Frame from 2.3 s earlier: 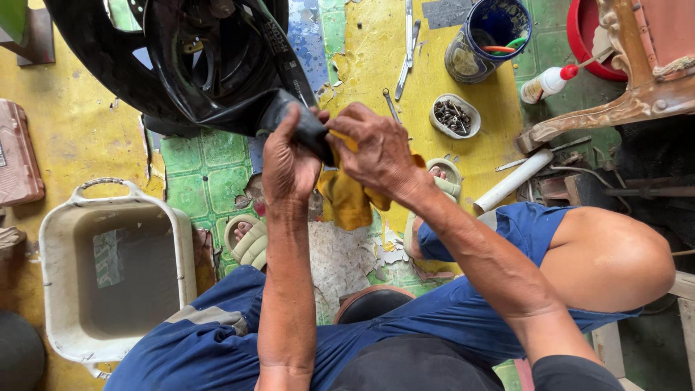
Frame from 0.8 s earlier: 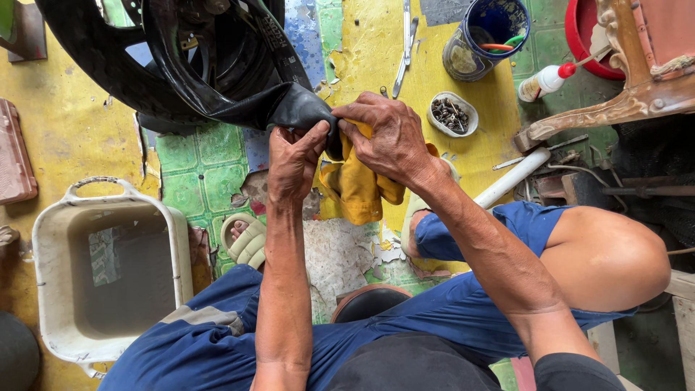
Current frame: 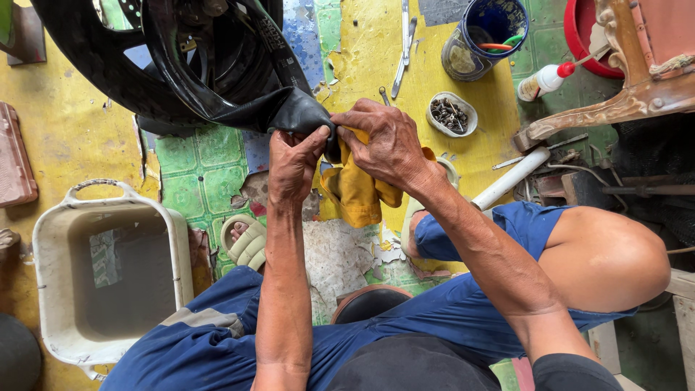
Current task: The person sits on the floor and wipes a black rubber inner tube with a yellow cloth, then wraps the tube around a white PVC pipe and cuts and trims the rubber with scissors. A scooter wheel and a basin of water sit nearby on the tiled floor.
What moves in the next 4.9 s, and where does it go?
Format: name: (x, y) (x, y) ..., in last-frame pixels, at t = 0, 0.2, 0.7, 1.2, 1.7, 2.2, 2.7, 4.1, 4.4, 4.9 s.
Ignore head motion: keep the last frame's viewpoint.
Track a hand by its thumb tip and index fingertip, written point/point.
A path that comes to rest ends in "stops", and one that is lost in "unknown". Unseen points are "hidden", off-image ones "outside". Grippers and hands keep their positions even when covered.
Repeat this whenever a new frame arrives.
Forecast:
yellow cloth: (359, 187) (358, 188) (357, 190) (357, 190) (357, 189) (359, 189) (360, 188) (358, 194) (355, 182) (367, 162)
left hand: (324, 129)/(317, 116) (322, 130)/(317, 116) (318, 131)/(313, 118) (320, 132)/(312, 120) (320, 134)/(313, 121) (323, 134)/(318, 114) (323, 137)/(322, 128) (315, 131)/(320, 121) (289, 113)/(311, 108) (274, 111)/(292, 105)
right hand: (343, 133)/(334, 120) (342, 134)/(335, 121) (340, 135)/(335, 122) (340, 136)/(334, 124) (340, 138)/(334, 124) (342, 136)/(337, 123) (342, 137)/(340, 125) (339, 145)/(338, 135) (343, 138)/(346, 112) (373, 124)/(368, 103)

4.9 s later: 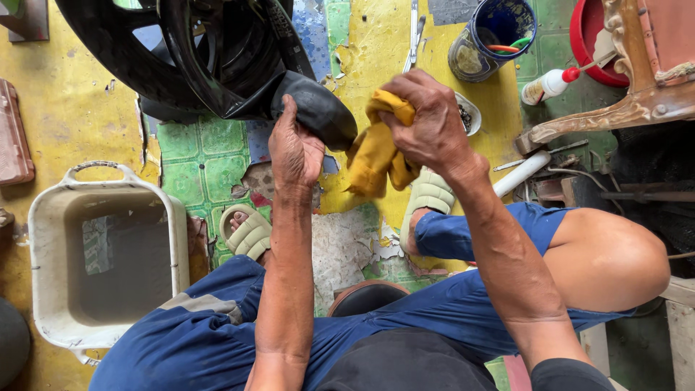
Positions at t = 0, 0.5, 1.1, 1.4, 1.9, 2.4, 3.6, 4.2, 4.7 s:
black rubber inner tube: (304, 100) (279, 90) (308, 95) (313, 95) (310, 91) (312, 94) (315, 98) (283, 95) (296, 94)
yellow cloth: (377, 152) (346, 158) (357, 191) (365, 181) (361, 182) (363, 183) (362, 184) (333, 117) (352, 121)
left hand: (284, 97)/(303, 92) (247, 92)/(273, 80) (285, 98)/(305, 94) (293, 102)/(313, 100) (299, 104)/(318, 105) (312, 103)/(322, 105) (305, 105)/(327, 100) (305, 112)/(324, 99) (310, 106)/(329, 96)
right hand: (385, 114)/(381, 92) (349, 169)/(343, 145) (333, 130)/(343, 106) (342, 124)/(347, 112) (346, 122)/(345, 116) (348, 126)/(349, 120) (349, 133)/(350, 126) (320, 122)/(318, 86) (358, 107)/(362, 78)

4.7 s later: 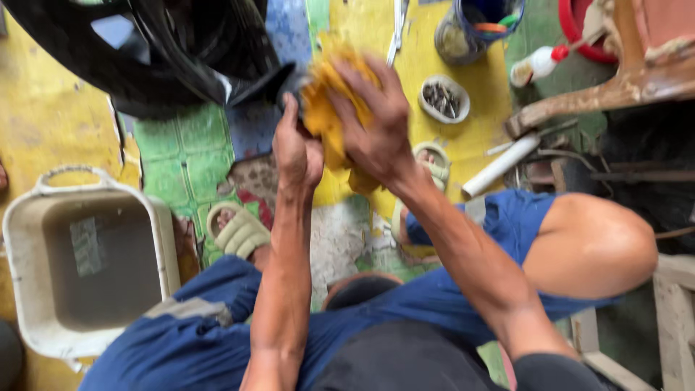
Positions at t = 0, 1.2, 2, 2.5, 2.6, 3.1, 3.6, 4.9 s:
black rubber inner tube: (274, 87) (257, 80) (314, 86) (299, 88) (303, 93) (307, 94) (332, 84) (316, 97)
yellow cloth: (331, 114) (316, 89) (357, 131) outside outside stops
white PVC pipe: (501, 166) (501, 166) (501, 166) (501, 166) (501, 166) (503, 165) (488, 157) (317, 106)
left hand: (289, 99)/(308, 87) (294, 104)/(317, 106) (296, 90)/(316, 93) (271, 87)/(290, 86) (267, 86)/(287, 83) (274, 77)/(296, 67) (301, 73)/(318, 69) (293, 73)/(313, 100)
right hand: (338, 99)/(340, 68) (332, 114)/(339, 72) (369, 37)/(372, 29) outside outside (495, 160)/(511, 167) (473, 169)/(484, 162) (334, 89)/(325, 99)

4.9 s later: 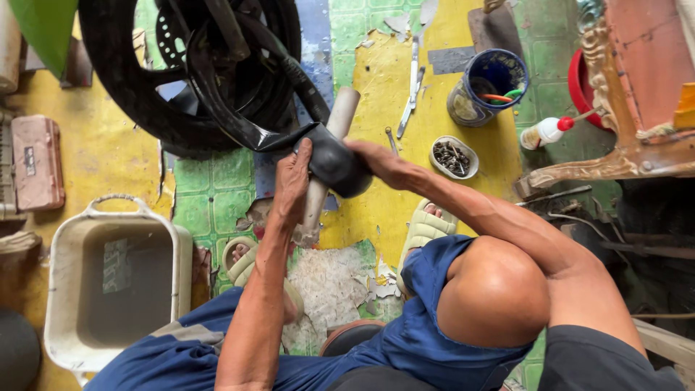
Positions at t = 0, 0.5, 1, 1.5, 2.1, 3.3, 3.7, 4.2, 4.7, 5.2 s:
black rubber inner tube: (326, 155) (327, 159) (332, 163) (335, 154) (323, 165) (318, 173) (318, 165) (320, 157) (311, 151) (307, 147)
white PVC pipe: (329, 161) (330, 167) (336, 169) (337, 161) (327, 173) (319, 174) (318, 166) (324, 162) (312, 158) (306, 158)
long thin metal blade: (554, 195) (554, 195) (554, 195) (554, 195) (554, 195) (554, 195) (530, 198) (529, 196) (498, 174) (244, 159)
left hand: (307, 136)/(324, 157) (302, 153)/(328, 167) (311, 151)/(340, 170) (317, 141)/(342, 168) (322, 162)/(342, 174) (301, 164)/(337, 173) (301, 156)/(336, 168) (303, 149)/(340, 157) (295, 147)/(331, 154) (295, 145)/(330, 150)
right hand: (342, 150)/(334, 157) (352, 165)/(345, 165) (353, 163)/(346, 162) (361, 169)/(361, 164) (354, 179)/(318, 132) (368, 152)/(364, 135) (516, 199)/(528, 205) (503, 196)/(502, 202) (529, 196)/(527, 201) (350, 138)/(339, 135)

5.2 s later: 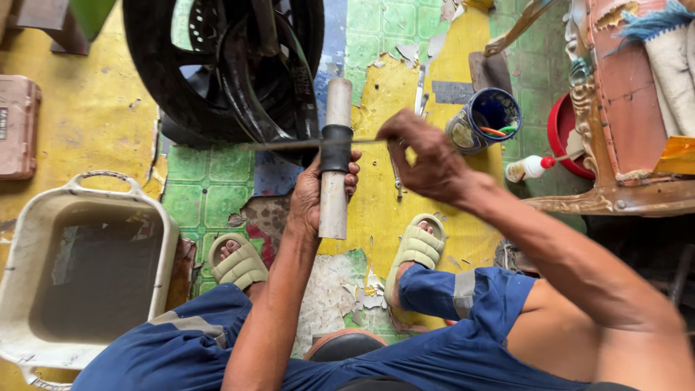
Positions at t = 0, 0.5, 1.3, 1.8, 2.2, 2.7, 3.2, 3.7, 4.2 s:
long thin metal blade: (326, 143) (309, 134) (333, 151) (337, 151) (348, 147) (343, 154) (357, 133) (365, 132) (356, 146)
right hand: (391, 144)/(383, 139) (359, 160)/(356, 154) (367, 142)/(357, 139) (372, 140)/(359, 136) (375, 142)/(361, 137) (379, 147)/(361, 138) (378, 141)/(362, 136) stops

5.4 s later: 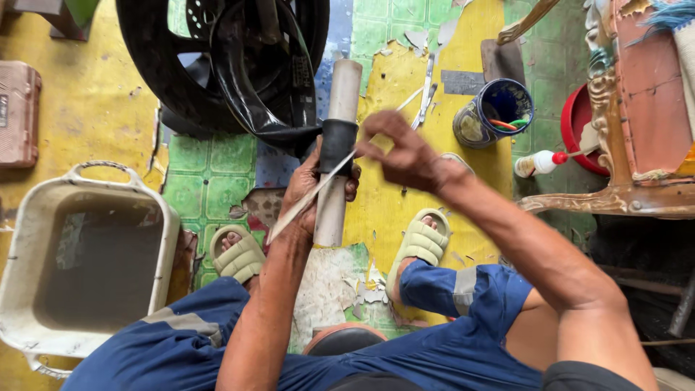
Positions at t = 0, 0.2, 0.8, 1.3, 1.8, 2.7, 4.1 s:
long thin metal blade: (347, 157) (368, 133) (348, 152) (356, 144) (355, 141) (345, 159) (351, 148)

